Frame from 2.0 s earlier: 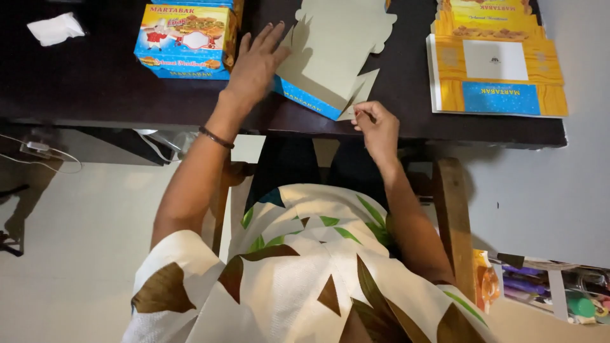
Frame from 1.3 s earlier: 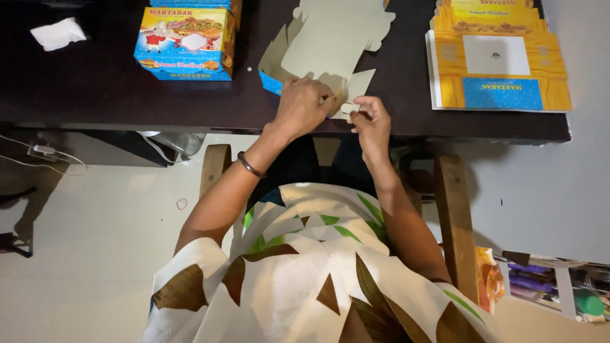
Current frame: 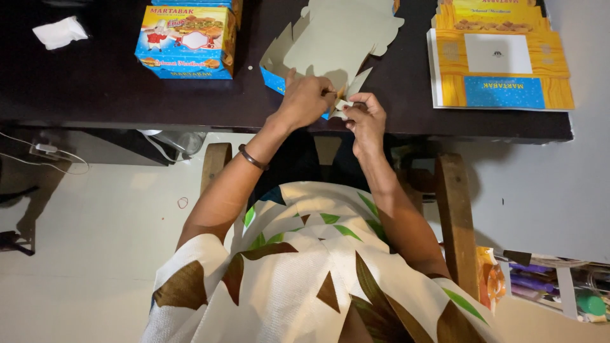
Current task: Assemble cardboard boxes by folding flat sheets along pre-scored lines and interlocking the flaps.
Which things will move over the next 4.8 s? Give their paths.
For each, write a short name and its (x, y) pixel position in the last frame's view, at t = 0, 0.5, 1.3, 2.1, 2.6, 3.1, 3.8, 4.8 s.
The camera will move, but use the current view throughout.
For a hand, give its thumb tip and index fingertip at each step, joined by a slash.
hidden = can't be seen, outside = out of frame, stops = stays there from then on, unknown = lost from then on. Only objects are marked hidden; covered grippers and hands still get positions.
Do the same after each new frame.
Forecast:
left hand: (333, 95)/(331, 100) (332, 96)/(331, 101) (333, 96)/(333, 100) (335, 96)/(338, 96) (336, 97)/(341, 98) (337, 106)/(337, 105) stops
right hand: (344, 109)/(351, 99) (344, 110)/(351, 99) (345, 109)/(357, 106) (348, 106)/(363, 98) (347, 107)/(361, 96) (349, 112)/(363, 101) (346, 107)/(361, 95) (346, 107)/(344, 105)

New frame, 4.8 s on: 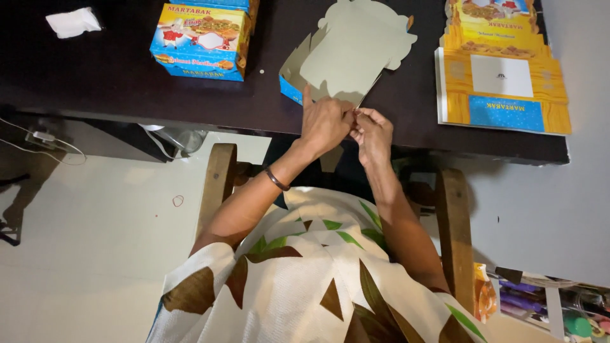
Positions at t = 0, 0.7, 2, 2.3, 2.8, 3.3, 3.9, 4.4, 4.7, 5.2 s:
partly folded blue and yellow cardboard box: (344, 61) (353, 61) (357, 61) (358, 67) stops
left hand: (351, 115)/(352, 113) (352, 110)/(348, 110) (338, 88)/(338, 83) (339, 104)/(341, 99) (339, 96)/(346, 87) (291, 69)/(288, 45) (301, 108)/(304, 89) (307, 103)/(305, 95) (305, 99)/(302, 101) (305, 98)/(299, 100)
right hand: (356, 115)/(354, 113) (383, 121)/(383, 113) (362, 105)/(357, 104) (360, 110)/(358, 109) (357, 111)/(356, 107) (359, 114)/(365, 95) (358, 118)/(362, 97) (358, 117)/(362, 98) (359, 115)/(360, 99) (360, 116)/(355, 109)

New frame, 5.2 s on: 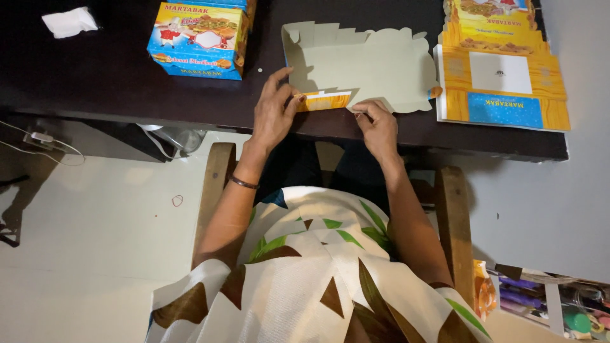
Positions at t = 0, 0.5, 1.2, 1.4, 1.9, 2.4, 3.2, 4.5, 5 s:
partly folded blue and yellow cardboard box: (356, 68) (364, 70) (348, 66) (350, 69) (351, 71) (350, 69) (350, 69) (353, 75) (358, 84)
left hand: (302, 97)/(296, 99) (307, 108)/(311, 104) (355, 146)/(368, 120) (364, 140)/(367, 139) (309, 71)/(302, 67) (301, 70)/(301, 64) (299, 69)/(303, 62) (309, 84)/(318, 80) (321, 114)/(326, 105)
right hand: (358, 114)/(352, 107) (366, 107)/(363, 101) (396, 84)/(394, 78) (407, 86)/(407, 76) (386, 86)/(381, 94) (389, 88)/(381, 93) (395, 91)/(387, 91) (416, 87)/(408, 76) (438, 110)/(418, 87)

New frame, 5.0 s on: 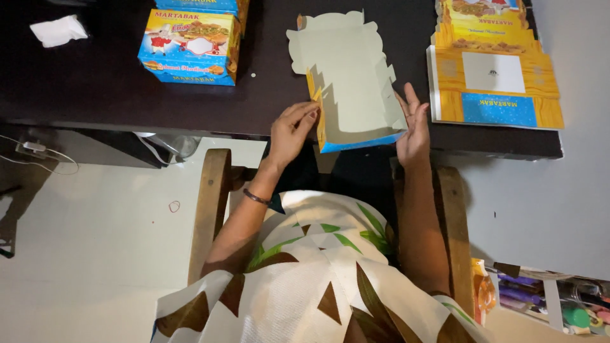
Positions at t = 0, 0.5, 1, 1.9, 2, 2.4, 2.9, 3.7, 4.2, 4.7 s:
partly folded blue and yellow cardboard box: (349, 83) (348, 82) (348, 81) (348, 81) (348, 81) (352, 82) (350, 84) (346, 84) (340, 85) (335, 89)
left hand: (314, 114)/(318, 105) (316, 123)/(319, 106) (302, 96)/(302, 80) (314, 83)/(310, 68) (315, 79)/(312, 61) (375, 62)/(387, 51) (382, 71)/(390, 72) (362, 81)/(371, 76) (361, 90)/(366, 67) (369, 105)/(368, 99)
right hand: (429, 107)/(409, 85) (413, 105)/(406, 88) (417, 104)/(408, 88) (408, 104)/(402, 90) (405, 105)/(409, 85) (390, 100)/(386, 92) (393, 92)/(397, 87) (398, 93)/(396, 101) (391, 93)/(390, 101) (385, 93)/(384, 96)

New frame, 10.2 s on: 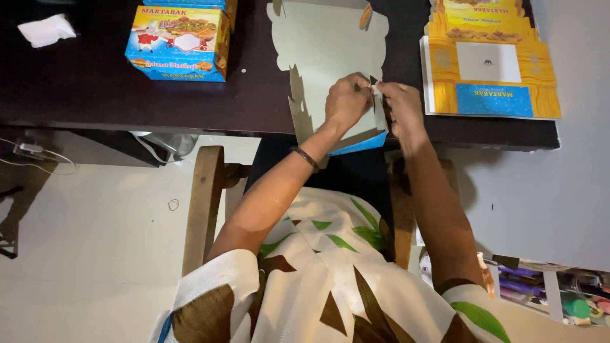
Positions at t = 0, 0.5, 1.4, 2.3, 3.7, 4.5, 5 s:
partly folded blue and yellow cardboard box: (331, 76) (334, 75) (334, 75) (338, 76) (319, 74) (330, 66) (331, 65)
left hand: (365, 91)/(370, 90) (369, 92)/(377, 89) (370, 94)/(375, 89) (384, 95)/(377, 87) (354, 90)/(357, 96) (357, 87)/(345, 86) (360, 88)/(357, 92)
right hand: (377, 85)/(380, 92) (377, 91)/(376, 92) (380, 93)/(375, 93) (386, 96)/(375, 94) (360, 115)/(358, 92) (377, 111)/(367, 106) (369, 110)/(371, 85)

